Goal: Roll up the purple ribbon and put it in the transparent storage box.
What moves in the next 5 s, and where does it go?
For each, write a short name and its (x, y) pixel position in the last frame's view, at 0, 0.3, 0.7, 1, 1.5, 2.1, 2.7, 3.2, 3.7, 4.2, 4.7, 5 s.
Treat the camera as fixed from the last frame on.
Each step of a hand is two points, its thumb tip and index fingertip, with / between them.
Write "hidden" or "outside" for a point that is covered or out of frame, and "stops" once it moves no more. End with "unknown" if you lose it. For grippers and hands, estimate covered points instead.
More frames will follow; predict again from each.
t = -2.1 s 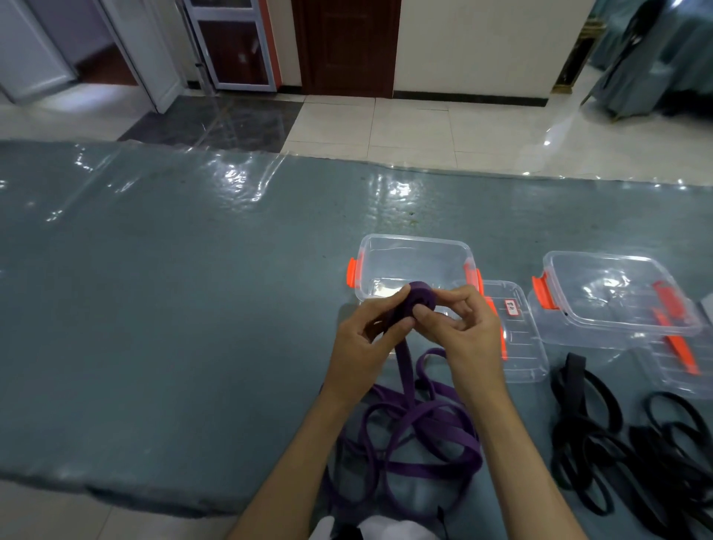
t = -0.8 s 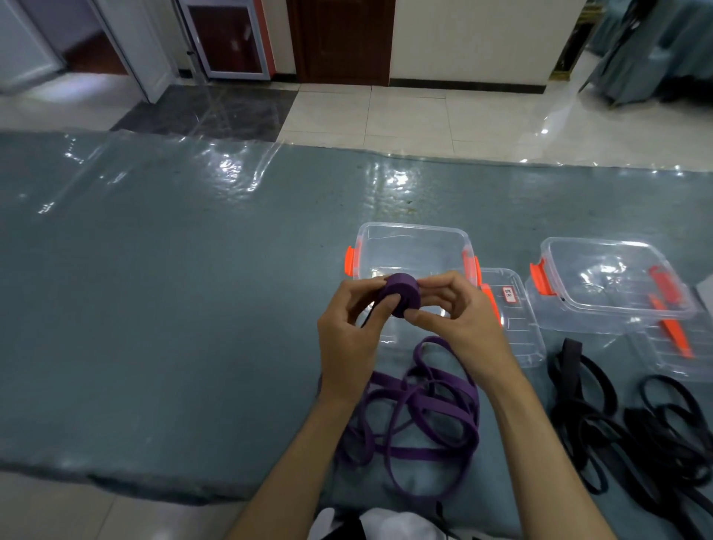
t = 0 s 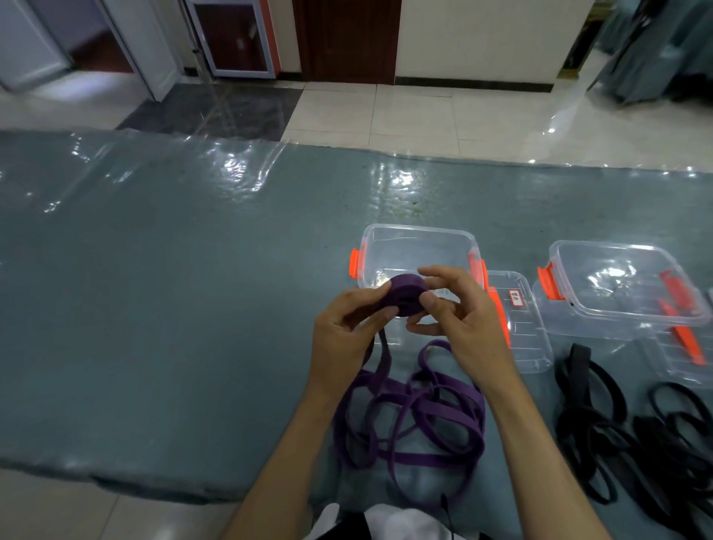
left hand: (391, 309)/(384, 284) (399, 298)/(383, 276) (404, 305)/(385, 275) (394, 300)/(387, 273) (401, 306)/(394, 272) (393, 305)/(391, 275) (389, 298)/(384, 267) (397, 298)/(385, 265) (396, 299)/(390, 274) (392, 290)/(385, 273) (402, 297)/(388, 270) (395, 298)/(382, 266)
right hand: (424, 293)/(420, 274) (429, 286)/(434, 283) (429, 303)/(425, 289) (427, 300)/(421, 287) (424, 300)/(428, 286) (422, 288)/(417, 293) (422, 297)/(416, 286) (419, 307)/(421, 294) (427, 295)/(427, 293) (413, 315)/(427, 269) (433, 291)/(435, 264) (432, 293)/(451, 282)

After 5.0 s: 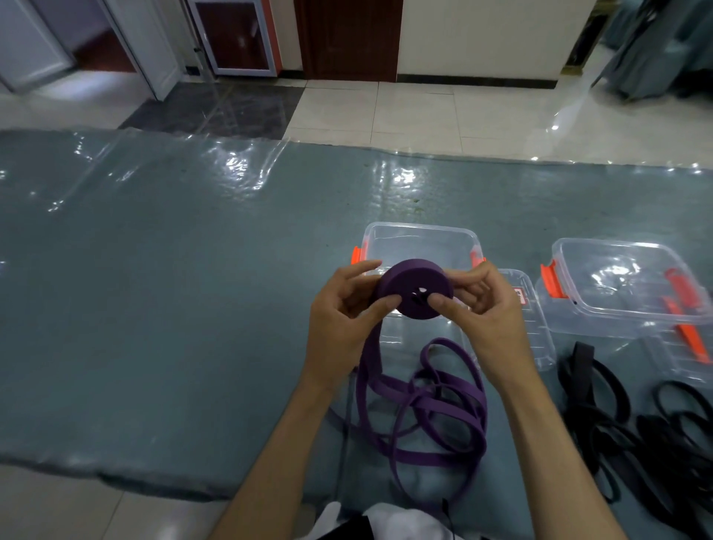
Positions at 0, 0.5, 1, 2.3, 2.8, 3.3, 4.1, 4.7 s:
purple ribbon: (417, 289) (416, 292) (410, 297) (423, 239) (470, 266) (523, 304) (504, 296) (419, 291)
left hand: (396, 296)/(383, 264) (393, 297)/(388, 269) (389, 303)/(384, 276) (400, 219)/(383, 192) (448, 250)/(436, 234) (508, 296)/(491, 278) (490, 292)/(472, 266) (394, 291)/(390, 267)
right hand: (433, 291)/(452, 280) (424, 299)/(433, 270) (421, 298)/(424, 261) (433, 236)/(462, 210) (478, 264)/(503, 234) (535, 302)/(545, 272) (521, 294)/(535, 277) (429, 288)/(443, 259)

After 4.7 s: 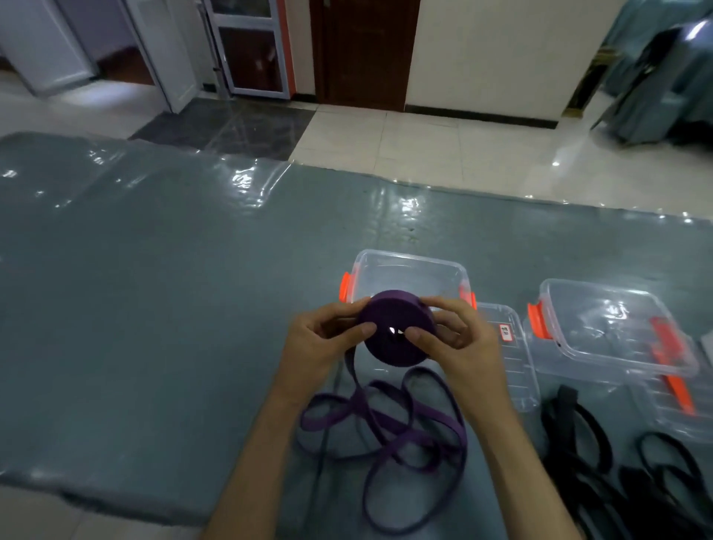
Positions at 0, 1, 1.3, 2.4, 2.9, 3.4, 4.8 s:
purple ribbon: (397, 328) (349, 358) (355, 368) (389, 398) (403, 410) (418, 408) (411, 378)
left hand: (372, 326)/(371, 302) (338, 341)/(334, 321) (348, 346)/(338, 329) (379, 378)/(369, 354) (395, 379)/(385, 358) (397, 383)/(395, 359) (382, 354)/(376, 328)
right hand: (405, 327)/(422, 298) (352, 339)/(371, 310) (363, 355)/(387, 342) (400, 379)/(397, 352) (410, 398)/(417, 348) (422, 394)/(426, 350) (420, 365)/(431, 336)

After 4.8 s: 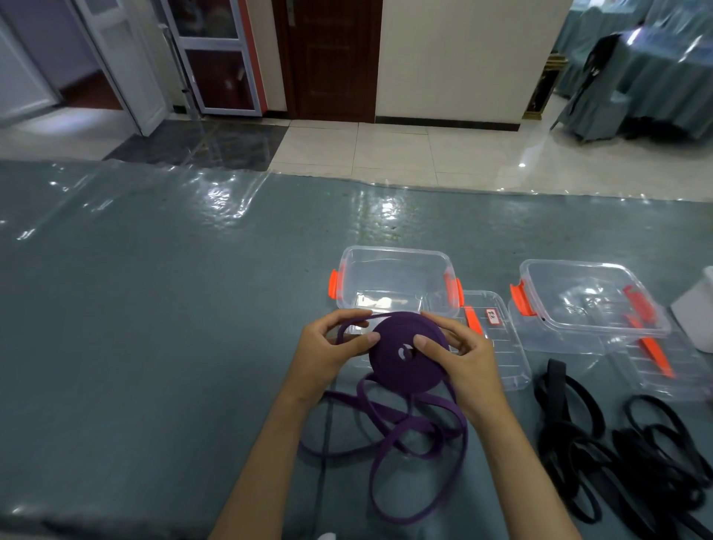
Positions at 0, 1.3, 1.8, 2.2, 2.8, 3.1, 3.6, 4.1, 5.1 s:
purple ribbon: (408, 352) (400, 289) (392, 302) stops
purple ribbon: (400, 433) (400, 433) (400, 433) (400, 433) (400, 433) (395, 433) (390, 428) (383, 386) (390, 363)
left hand: (378, 332)/(369, 310) (387, 287)/(379, 277) (380, 301)/(377, 294) (379, 289)/(374, 291) (359, 350)/(362, 348) (380, 407)/(360, 395) (372, 382)/(364, 368) (387, 325)/(383, 305) (393, 332)/(382, 310)
right hand: (415, 339)/(423, 312) (409, 285)/(416, 288) (403, 305)/(405, 308) (407, 291)/(405, 292) (440, 381)/(431, 371) (429, 438)/(420, 419) (434, 427)/(423, 417) (409, 359)/(420, 317) (391, 319)/(395, 304)

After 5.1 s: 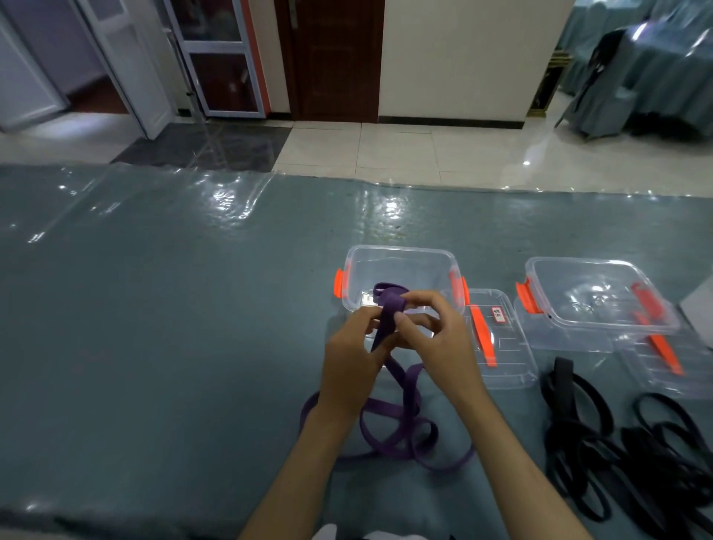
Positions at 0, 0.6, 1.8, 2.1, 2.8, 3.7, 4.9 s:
purple ribbon: (396, 362) (390, 347) (395, 334) (401, 331) (403, 332) (401, 322) (398, 336)
left hand: (399, 330)/(388, 308) (386, 319)/(384, 307) (389, 326)/(388, 318) (406, 342)/(394, 307) (402, 341)/(403, 312) (394, 332)/(388, 305) (391, 347)/(389, 320)
right hand: (397, 316)/(401, 301) (393, 309)/(395, 295) (396, 338)/(401, 325) (404, 333)/(412, 321) (413, 334)/(421, 315) (407, 336)/(419, 330) (406, 340)/(414, 330)

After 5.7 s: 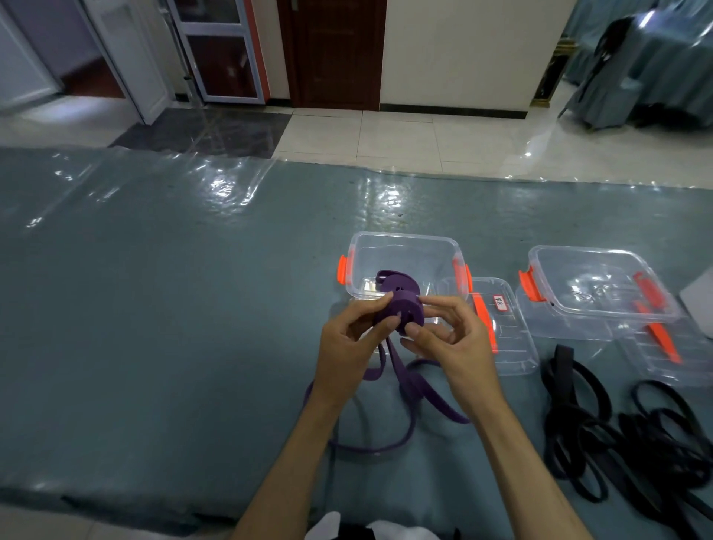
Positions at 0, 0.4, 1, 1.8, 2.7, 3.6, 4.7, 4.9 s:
right hand: (408, 322)/(421, 299) (410, 315)/(414, 291) (410, 318)/(418, 283) (413, 310)/(410, 293) (414, 306)/(421, 296) (409, 315)/(426, 299) (406, 309)/(422, 305) (422, 295)/(427, 277)

